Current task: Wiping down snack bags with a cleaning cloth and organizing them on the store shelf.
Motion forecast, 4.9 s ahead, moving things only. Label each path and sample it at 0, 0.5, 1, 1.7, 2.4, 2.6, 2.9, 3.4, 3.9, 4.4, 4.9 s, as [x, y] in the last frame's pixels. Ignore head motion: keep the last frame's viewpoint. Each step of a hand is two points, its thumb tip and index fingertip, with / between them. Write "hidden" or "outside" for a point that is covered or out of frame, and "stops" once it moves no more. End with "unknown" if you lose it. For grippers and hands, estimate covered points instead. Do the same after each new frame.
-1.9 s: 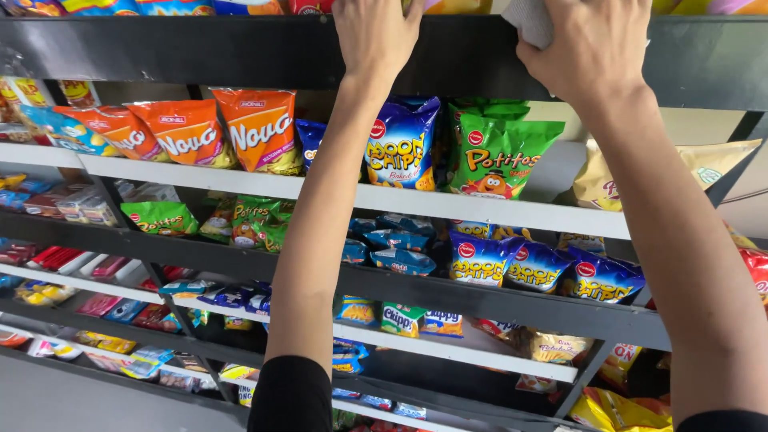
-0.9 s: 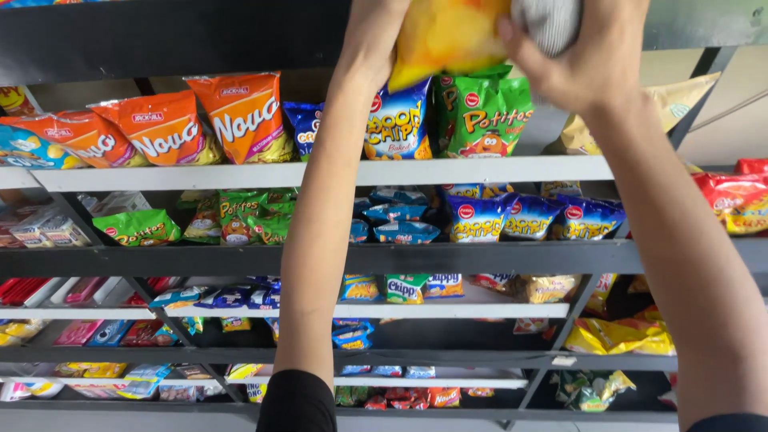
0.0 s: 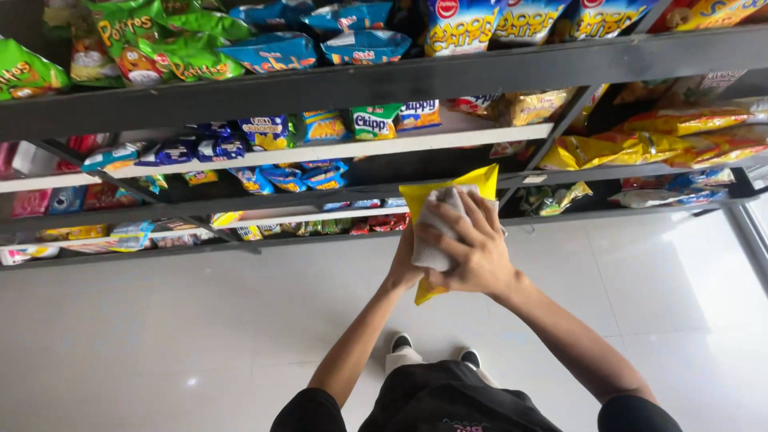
grey cleaning cloth: [442, 228] [478, 231] [491, 231] [489, 232] [539, 211] [486, 229] [484, 233] [468, 246] [490, 222] [531, 239] [502, 228]
yellow Oishi potato chips bag: [446, 230] [485, 265] [477, 246] [480, 251] [468, 243] [462, 219] [451, 221] [436, 219] [459, 208] [467, 241] [472, 249]
left hand: [452, 254]/[435, 216] [485, 264]/[453, 223] [481, 271]/[458, 220] [488, 275]/[464, 231] [474, 264]/[456, 238] [460, 232]/[446, 218] [447, 228]/[433, 220] [424, 227]/[419, 221] [453, 231]/[437, 217] [437, 225]/[438, 219] [449, 230]/[445, 214]
right hand: [418, 262]/[419, 230] [459, 263]/[462, 225] [469, 264]/[471, 231] [466, 263]/[470, 228] [517, 224]/[524, 192] [459, 263]/[467, 228] [463, 260]/[469, 228] [444, 278]/[449, 246] [463, 259]/[472, 221] [518, 235]/[511, 201] [486, 241]/[496, 204]

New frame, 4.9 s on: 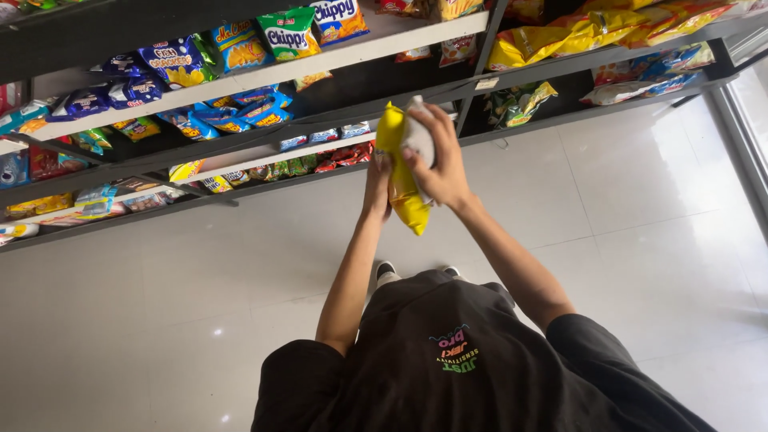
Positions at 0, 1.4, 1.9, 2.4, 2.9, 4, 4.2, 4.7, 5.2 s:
grey cleaning cloth: [419, 138] [393, 172] [408, 174] [430, 141] [442, 153] [357, 103] [344, 63] outside hidden
yellow Oishi potato chips bag: [402, 168] [358, 161] [375, 163] [398, 180] [402, 172] [252, 101] [217, 49] outside hidden
left hand: [380, 151]/[383, 137] [329, 163]/[359, 142] [364, 168]/[356, 145] [352, 172]/[376, 150] [371, 149]/[386, 144] [306, 170]/[279, 94] [305, 118]/[250, 51] outside unknown
right hand: [402, 154]/[410, 111] [383, 204]/[378, 166] [372, 219]/[392, 154] [414, 167]/[415, 120] [432, 164]/[431, 120] [323, 147]/[329, 69] [309, 109]/[313, 18] outside unknown

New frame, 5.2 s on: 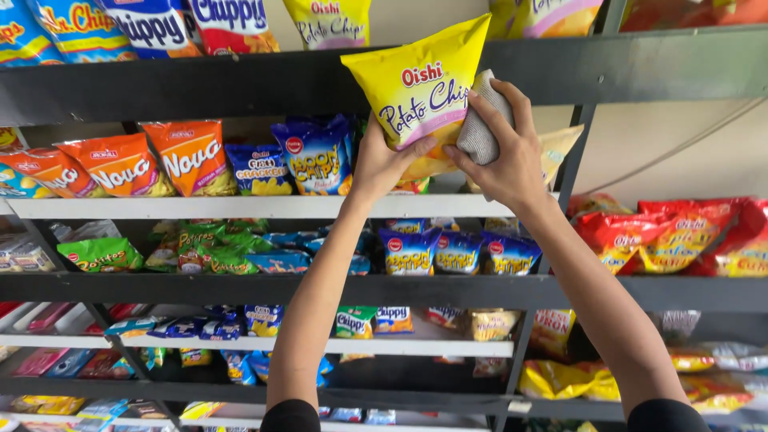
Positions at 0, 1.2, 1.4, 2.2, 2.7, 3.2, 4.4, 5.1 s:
grey cleaning cloth: [482, 122] outside outside [481, 3] [476, 4] outside [481, 283] [375, 337]
yellow Oishi potato chips bag: [420, 102] outside outside outside outside outside hidden hidden
yellow Oishi potato chips bag: [329, 22] [329, 22] [329, 22] [329, 22] [329, 22] outside [431, 271] [382, 361]
left hand: [433, 142]/[406, 107] outside outside [437, 24]/[408, 8] [352, 15]/outside outside [422, 250]/[405, 209] [386, 375]/[371, 344]
right hand: [447, 150]/[468, 96] [462, 9]/outside outside [467, 44]/outside [462, 43]/outside [446, 42]/outside [447, 289]/[454, 264] [352, 366]/[358, 331]

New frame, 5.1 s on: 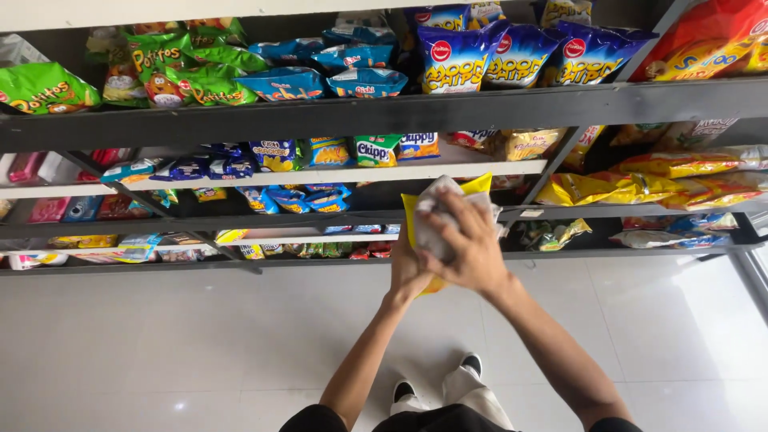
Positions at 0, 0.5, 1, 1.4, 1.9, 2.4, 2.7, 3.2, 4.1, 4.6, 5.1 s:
grey cleaning cloth: [444, 218] [435, 222] [472, 216] [456, 236] [449, 261] [470, 212] [469, 246] [479, 239] [465, 213] [480, 236] [500, 211]
yellow Oishi potato chips bag: [438, 230] [433, 235] [438, 258] [441, 250] [418, 222] [439, 242] [435, 228] [446, 223] [439, 206] [431, 215] [463, 234]
left hand: [453, 250]/[428, 218] [448, 260]/[421, 225] [462, 269]/[427, 237] [456, 263]/[422, 232] [426, 229]/[413, 225] [453, 239]/[429, 228] [444, 222]/[426, 217] [451, 213]/[439, 210] [436, 197]/[429, 196] [412, 206]/[426, 204] [446, 205]/[446, 188]
right hand: [420, 250]/[423, 214] [418, 248]/[418, 219] [459, 234]/[459, 205] [439, 265]/[435, 233] [433, 293]/[431, 248] [457, 232]/[449, 198] [458, 267]/[453, 227] [467, 267]/[462, 232] [452, 230]/[443, 200] [472, 282]/[467, 206] [480, 234]/[503, 176]

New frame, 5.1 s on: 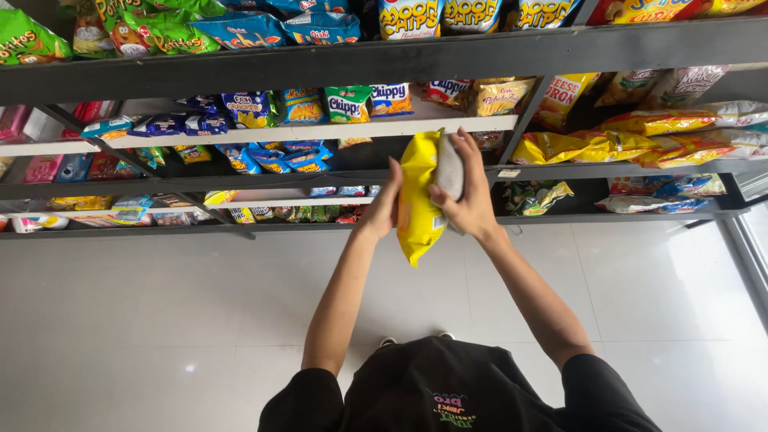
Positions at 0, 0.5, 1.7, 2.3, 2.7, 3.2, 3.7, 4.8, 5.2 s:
grey cleaning cloth: [450, 168] [427, 161] [409, 204] [462, 196] [432, 194] [465, 165] [434, 171] [440, 181] [421, 177]
yellow Oishi potato chips bag: [421, 196] [425, 218] [398, 184] [415, 195] [402, 177] [431, 201] [439, 214] [418, 205] [384, 157]
left hand: [403, 165]/[409, 150] [406, 177]/[406, 172] [378, 166]/[394, 165] [391, 166]/[396, 159] [409, 176]/[391, 168] [416, 191]/[421, 191] [411, 187]/[423, 169] [395, 186]/[415, 181] [378, 172]/[370, 151]
right hand: [429, 191]/[454, 133] [415, 190]/[416, 139] [397, 235]/[397, 194] [454, 214]/[457, 158] [420, 225]/[429, 179] [461, 170]/[465, 127] [419, 193]/[425, 147] [429, 195]/[435, 151] [405, 194]/[422, 144]

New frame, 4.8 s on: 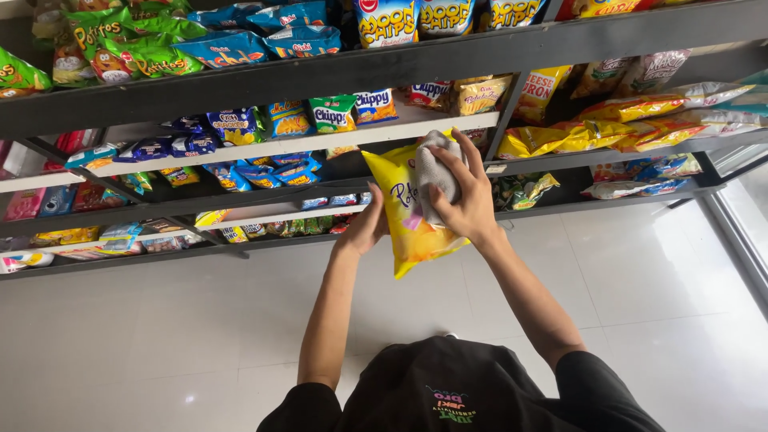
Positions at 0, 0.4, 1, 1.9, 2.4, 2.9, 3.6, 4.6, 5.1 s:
grey cleaning cloth: [437, 178] [418, 175] [377, 134] outside outside outside outside outside outside
yellow Oishi potato chips bag: [416, 204] [378, 159] [327, 118] outside hidden hidden hidden hidden hidden
left hand: [392, 187]/[410, 182] [374, 175]/[364, 156] [358, 151]/[326, 108] outside outside unknown
right hand: [427, 193]/[429, 149] [404, 193]/[416, 143] [345, 177]/[375, 93] outside outside unknown

